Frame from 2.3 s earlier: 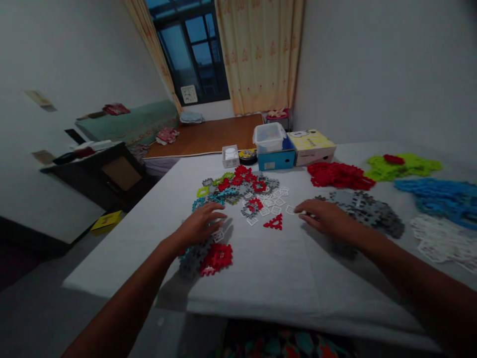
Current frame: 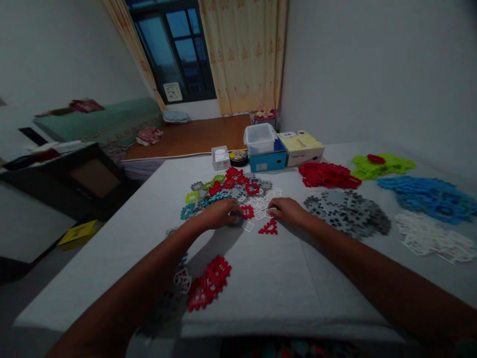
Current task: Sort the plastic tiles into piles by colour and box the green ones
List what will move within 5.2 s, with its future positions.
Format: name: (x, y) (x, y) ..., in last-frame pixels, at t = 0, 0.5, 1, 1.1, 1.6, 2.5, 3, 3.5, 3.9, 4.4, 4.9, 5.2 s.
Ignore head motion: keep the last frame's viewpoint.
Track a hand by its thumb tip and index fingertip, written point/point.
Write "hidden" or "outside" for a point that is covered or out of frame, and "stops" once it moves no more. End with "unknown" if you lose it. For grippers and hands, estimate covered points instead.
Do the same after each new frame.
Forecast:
red square lattice tile: (247, 212) (247, 212) (247, 212) (247, 212) (247, 212) (247, 212) (248, 215) (238, 225) (226, 232) stops
grey square frame tile: (236, 217) hidden hidden hidden hidden (242, 247) stops
left hand: (238, 220)/(244, 217) (248, 227)/(252, 224) (249, 221)/(252, 223) (248, 221)/(252, 222) (248, 225)/(254, 224) (227, 225)/(233, 221) (230, 214)/(237, 214) (234, 233)/(243, 222) (209, 207)/(214, 206) (226, 205)/(226, 202) (202, 231)/(217, 225) (201, 230)/(215, 221)
right hand: (270, 212)/(269, 210) (271, 217)/(268, 211) (408, 208)/(407, 208) (424, 215)/(421, 215) (423, 212)/(418, 214) (260, 223)/(254, 217) (259, 212)/(253, 212) (265, 210)/(258, 205) (255, 213)/(254, 212) (255, 209)/(254, 208) (260, 206)/(257, 203) (259, 201)/(260, 204)

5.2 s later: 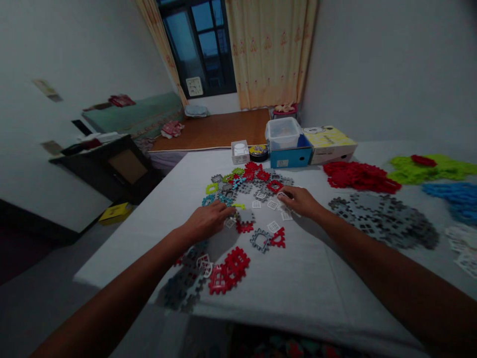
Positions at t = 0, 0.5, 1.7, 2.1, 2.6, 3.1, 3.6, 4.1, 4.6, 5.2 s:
lime green square frame tile: (238, 207) (238, 207) (238, 207) (253, 204) (251, 205) (369, 169) (408, 193) (465, 157) hidden hidden
red plastic tile: (423, 160) (423, 160) (423, 160) (423, 160) (423, 160) (423, 160) (423, 160) (423, 160) (423, 160) (371, 160)
small white window tile: hidden hidden hidden (228, 227) (252, 217) (279, 206) (312, 193) (354, 197) (353, 196) (355, 184)
left hand: (221, 220)/(234, 212) (223, 239)/(229, 230) (229, 229)/(228, 224) (221, 222)/(225, 221) (223, 232)/(224, 225) (246, 205)/(242, 206) (316, 191)/(311, 192) (354, 195)/(352, 193) (353, 196)/(351, 194) (356, 191)/(351, 184)
right hand: (279, 197)/(280, 200) (244, 206)/(246, 205) (251, 200)/(249, 199) (256, 196)/(254, 195) (250, 200)/(248, 197) (365, 166)/(367, 166) (401, 187)/(396, 188) (455, 157)/(458, 158) (431, 148)/(432, 145) (372, 162)/(368, 156)

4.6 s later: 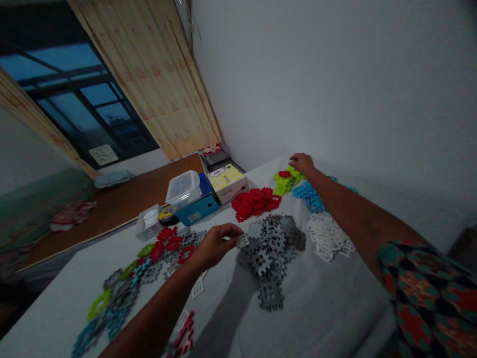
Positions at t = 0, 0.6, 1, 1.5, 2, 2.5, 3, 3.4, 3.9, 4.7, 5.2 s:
red plastic tile: (284, 174) (254, 193) hidden hidden hidden hidden hidden hidden hidden hidden hidden
small white window tile: (243, 241) (240, 228) (260, 224) (322, 216) hidden hidden hidden hidden hidden hidden hidden
left hand: (241, 241)/(242, 238) (240, 236)/(239, 229) (262, 229)/(257, 223) (206, 258)/(208, 251) (112, 320)/(122, 306) (121, 357)/(132, 340) (139, 350)/(147, 347) (171, 304)/(174, 291) (159, 297)/(161, 303) (191, 285)/(192, 278) (190, 286)/(198, 280)
right hand: (288, 167)/(288, 163) (258, 192)/(255, 187) (263, 224)/(259, 222) (323, 220)/(322, 217) (327, 218)/(322, 222) (216, 295)/(211, 295) (189, 290)/(190, 282) (194, 282)/(194, 274) (192, 288)/(190, 285) (201, 276)/(205, 276) (324, 227)/(335, 229)

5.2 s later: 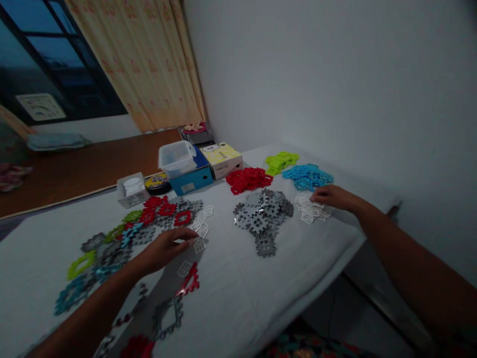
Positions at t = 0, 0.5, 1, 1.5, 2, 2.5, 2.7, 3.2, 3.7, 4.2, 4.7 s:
left hand: (192, 242)/(196, 239) (155, 259)/(163, 255) (141, 297)/(151, 287) (124, 273)/(133, 266) outside/(121, 348) (195, 256)/(197, 244) (195, 260)/(198, 248) (198, 244)/(197, 235) (191, 243)/(194, 242) (185, 242)/(187, 243) (171, 267)/(178, 265)
right hand: (309, 197)/(315, 201) (285, 200)/(283, 196) (197, 270)/(188, 267) (192, 277)/(191, 269) (190, 269)/(188, 268) (205, 229)/(205, 229) (206, 225)/(206, 226) (210, 229)/(207, 226) (209, 238)/(207, 232) (269, 202)/(270, 200) (279, 194)/(278, 194)

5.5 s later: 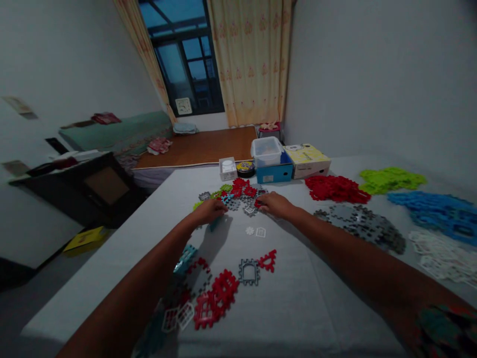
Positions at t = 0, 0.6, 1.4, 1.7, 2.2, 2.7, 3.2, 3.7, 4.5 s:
red square frame tile: (261, 196) (276, 197) (298, 199) stops
blue square frame tile: hidden hidden (212, 211) (237, 209) (284, 194) (325, 182) stops
blue triangle tile: (213, 224) (213, 224) (213, 224) (213, 224) (213, 224) (213, 224) (213, 224) (219, 222) (229, 220)
left hand: (221, 213)/(226, 214) (224, 217)/(228, 215) (201, 219)/(207, 214) (229, 212)/(232, 210) (253, 209)/(254, 207) (244, 211)/(242, 210) (211, 209)/(212, 208) (225, 223)/(223, 229) (218, 221)/(223, 218)

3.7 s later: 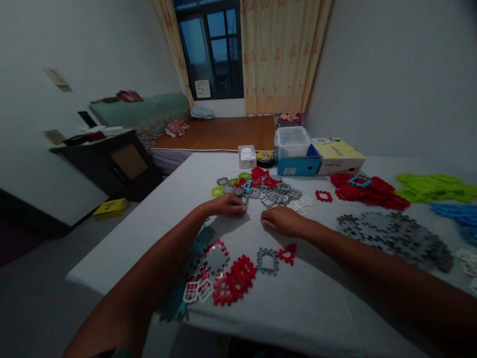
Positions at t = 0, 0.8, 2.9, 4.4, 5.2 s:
blue triangle tile: (242, 208) (249, 206) hidden (240, 227) (240, 227)
grey square tile: hidden hidden (241, 199) hidden (225, 223)
left hand: (246, 209)/(242, 215) (237, 206)/(242, 204) (248, 191)/(248, 187) unknown
right hand: (266, 222)/(266, 224) (250, 214)/(245, 205) unknown

